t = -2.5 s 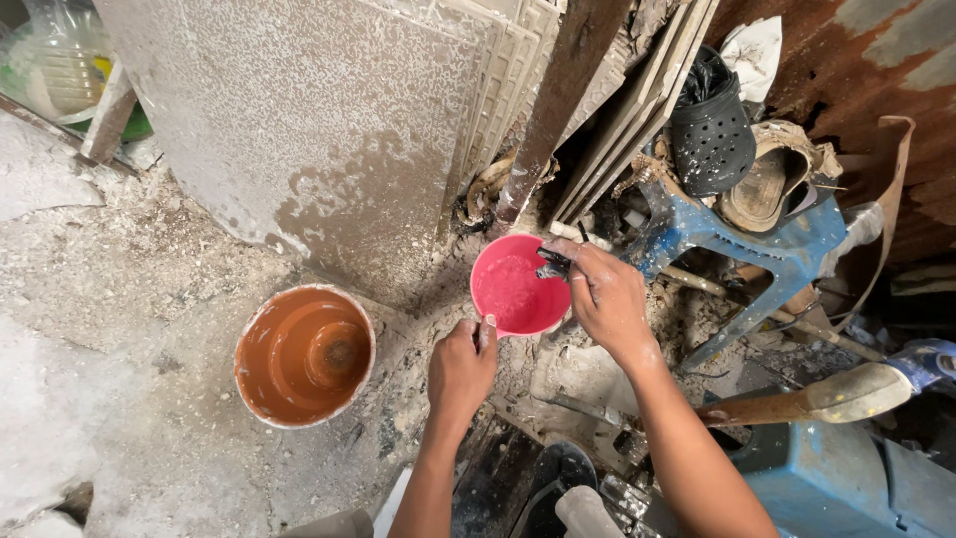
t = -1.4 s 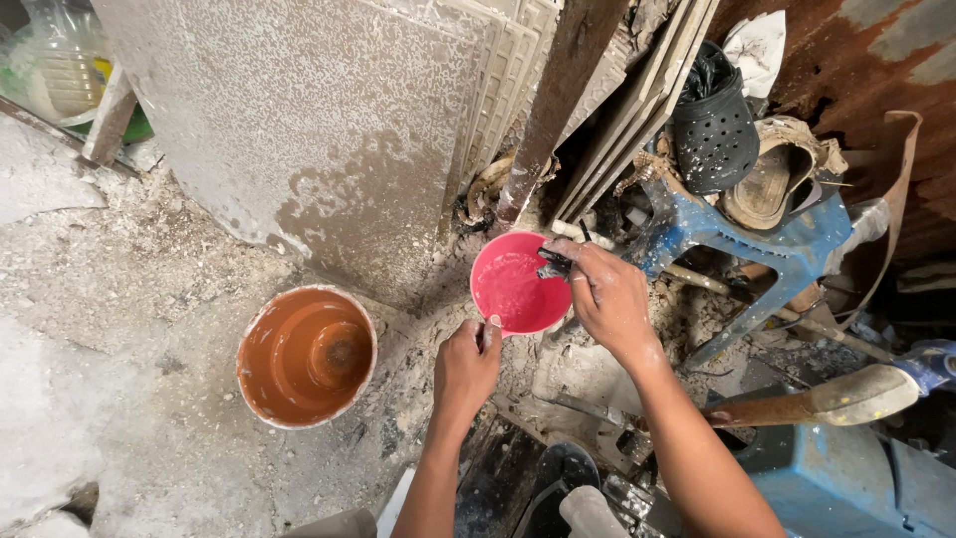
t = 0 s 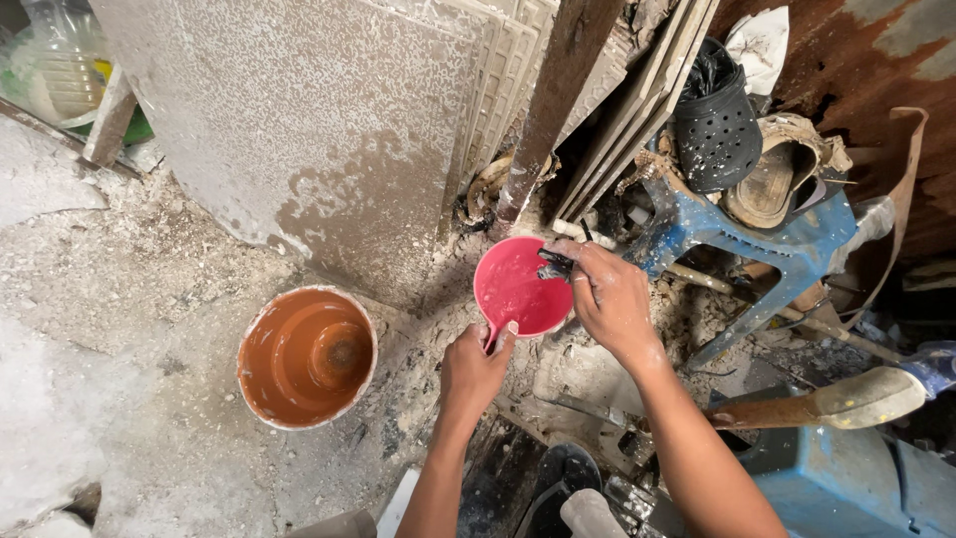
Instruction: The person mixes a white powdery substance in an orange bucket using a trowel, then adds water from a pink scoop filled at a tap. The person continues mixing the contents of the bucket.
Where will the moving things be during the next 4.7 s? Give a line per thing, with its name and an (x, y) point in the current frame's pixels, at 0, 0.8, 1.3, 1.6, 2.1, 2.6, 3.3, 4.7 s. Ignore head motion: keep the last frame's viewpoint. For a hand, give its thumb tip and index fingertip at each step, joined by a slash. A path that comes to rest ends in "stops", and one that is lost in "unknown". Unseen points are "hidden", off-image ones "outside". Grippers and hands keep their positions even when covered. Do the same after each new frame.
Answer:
pink plastic scoop: (523, 285) (502, 277) (507, 277) (509, 279) (505, 279) (501, 278) (505, 285) (511, 289)
left hand: (513, 330)/(496, 347) (495, 328)/(486, 343) (492, 325)/(489, 344) (493, 326)/(490, 343) (487, 327)/(485, 344) (490, 325)/(486, 347) stops

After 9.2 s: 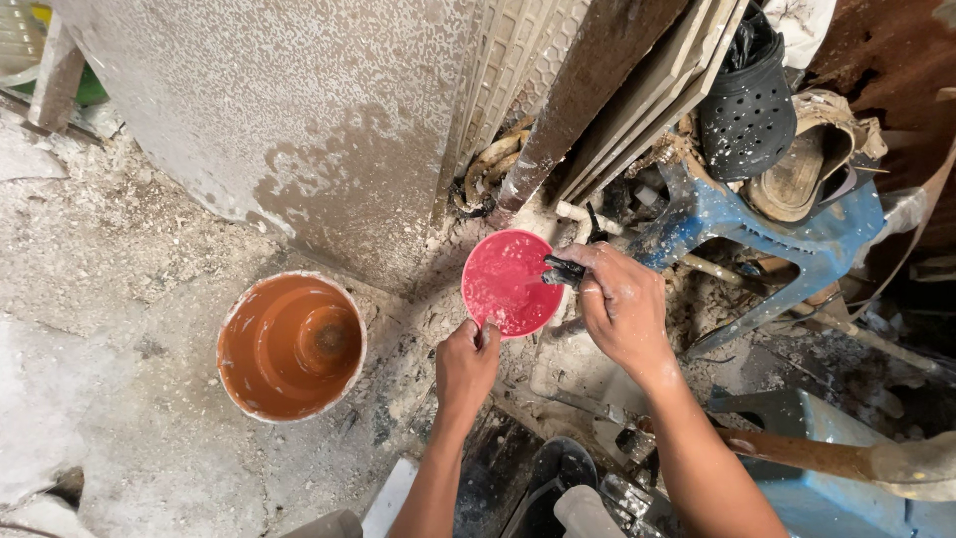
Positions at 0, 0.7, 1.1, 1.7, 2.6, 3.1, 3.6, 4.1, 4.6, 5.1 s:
pink plastic scoop: (512, 282) (514, 283) (514, 286) (516, 284) (506, 280) (422, 283) (299, 341) (220, 414) (166, 457) (118, 450)
left hand: (491, 325)/(487, 351) (492, 327)/(491, 343) (491, 328)/(488, 340) (493, 328)/(492, 342) (484, 322)/(483, 342) (411, 330)/(410, 355) (307, 387)/(320, 415) (254, 448)/(253, 475) (214, 479)/(206, 504) (192, 467)/(181, 493)
right hand: (596, 276)/(564, 252) (602, 275)/(568, 252) (600, 271)/(569, 252) (601, 273)/(566, 251) (611, 287)/(587, 300) (479, 374)/(487, 368) (388, 350)/(373, 326) (350, 355)/(340, 347) (353, 357)/(344, 352) (360, 369)/(349, 354)

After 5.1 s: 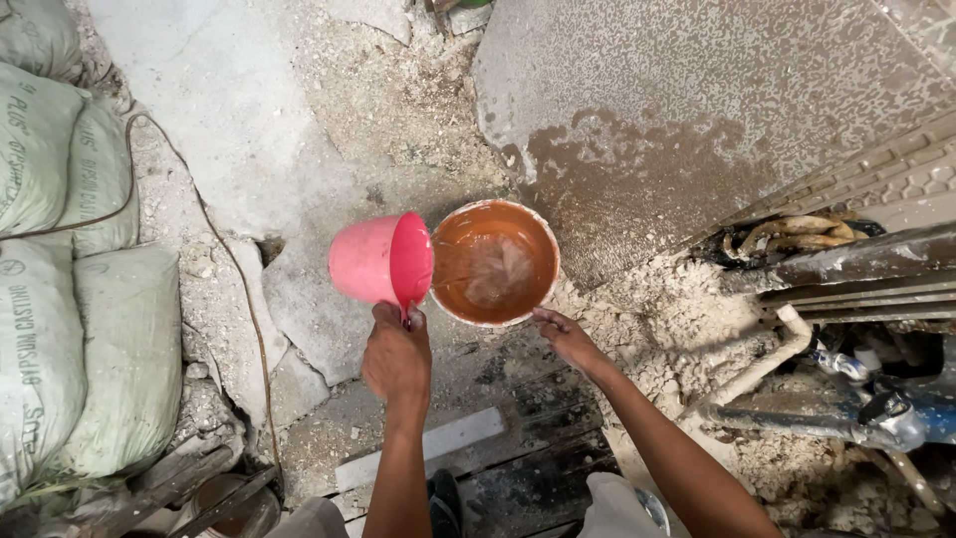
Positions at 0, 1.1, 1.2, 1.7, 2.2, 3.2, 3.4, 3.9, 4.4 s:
pink plastic scoop: (384, 262) (526, 238) (602, 258) (739, 338) (757, 337) (753, 344) (751, 344) (745, 341) (738, 339)
left hand: (414, 307)/(394, 318) (523, 295)/(514, 297) (590, 303)/(573, 301) (703, 383)/(683, 370) (720, 380)/(697, 373) (721, 382)/(701, 375) (717, 381)/(697, 383) (712, 379)/(689, 378) (706, 374)/(682, 378)
right hand: (537, 324)/(530, 306) (760, 430)/(725, 394) (853, 452)/(828, 407) (841, 385)/(852, 361) (854, 348)/(860, 336) (863, 358)/(867, 345) (856, 358)/(861, 350) (864, 361)/(871, 347) (869, 356)/(869, 348)

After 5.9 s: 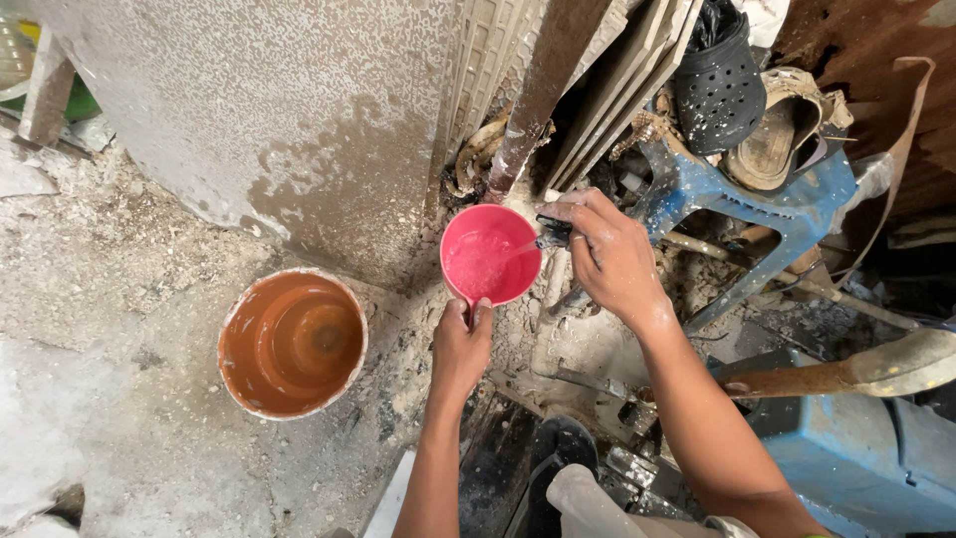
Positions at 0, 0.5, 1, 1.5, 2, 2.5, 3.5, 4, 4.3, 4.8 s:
right hand: (581, 230)/(544, 208) (582, 230)/(548, 210) (579, 228)/(549, 208) (579, 230)/(549, 218) (585, 236)/(568, 248) (587, 253)/(569, 247) (555, 231)/(577, 224) (555, 230)/(573, 224) (566, 224)/(569, 218) (580, 231)/(548, 207)

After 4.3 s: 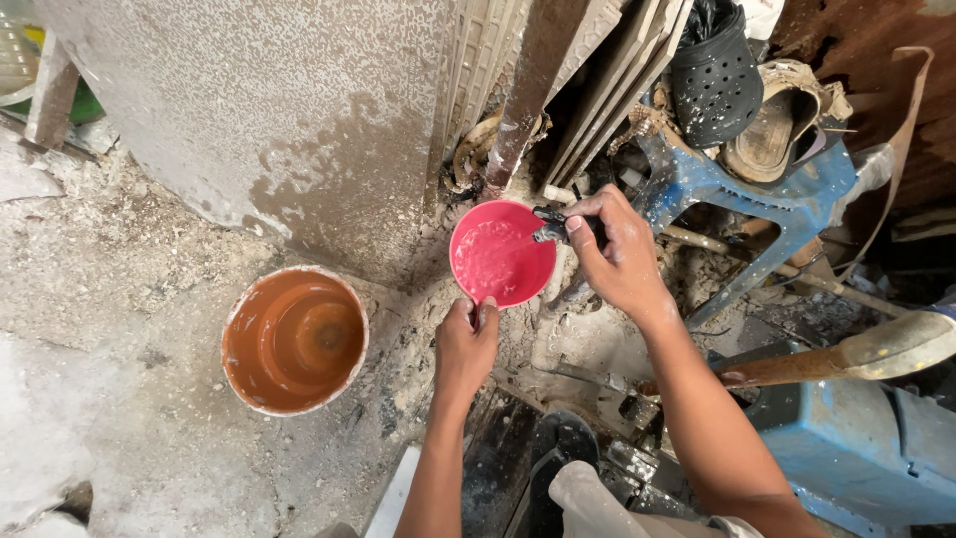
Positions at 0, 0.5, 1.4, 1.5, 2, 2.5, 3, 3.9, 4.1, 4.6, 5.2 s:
right hand: (572, 220)/(575, 214) (585, 226)/(554, 203) (586, 224)/(558, 203) (586, 224)/(558, 203) (585, 225)/(558, 202) (582, 227)/(554, 203) (582, 226)/(556, 205) (588, 229)/(557, 207) stops

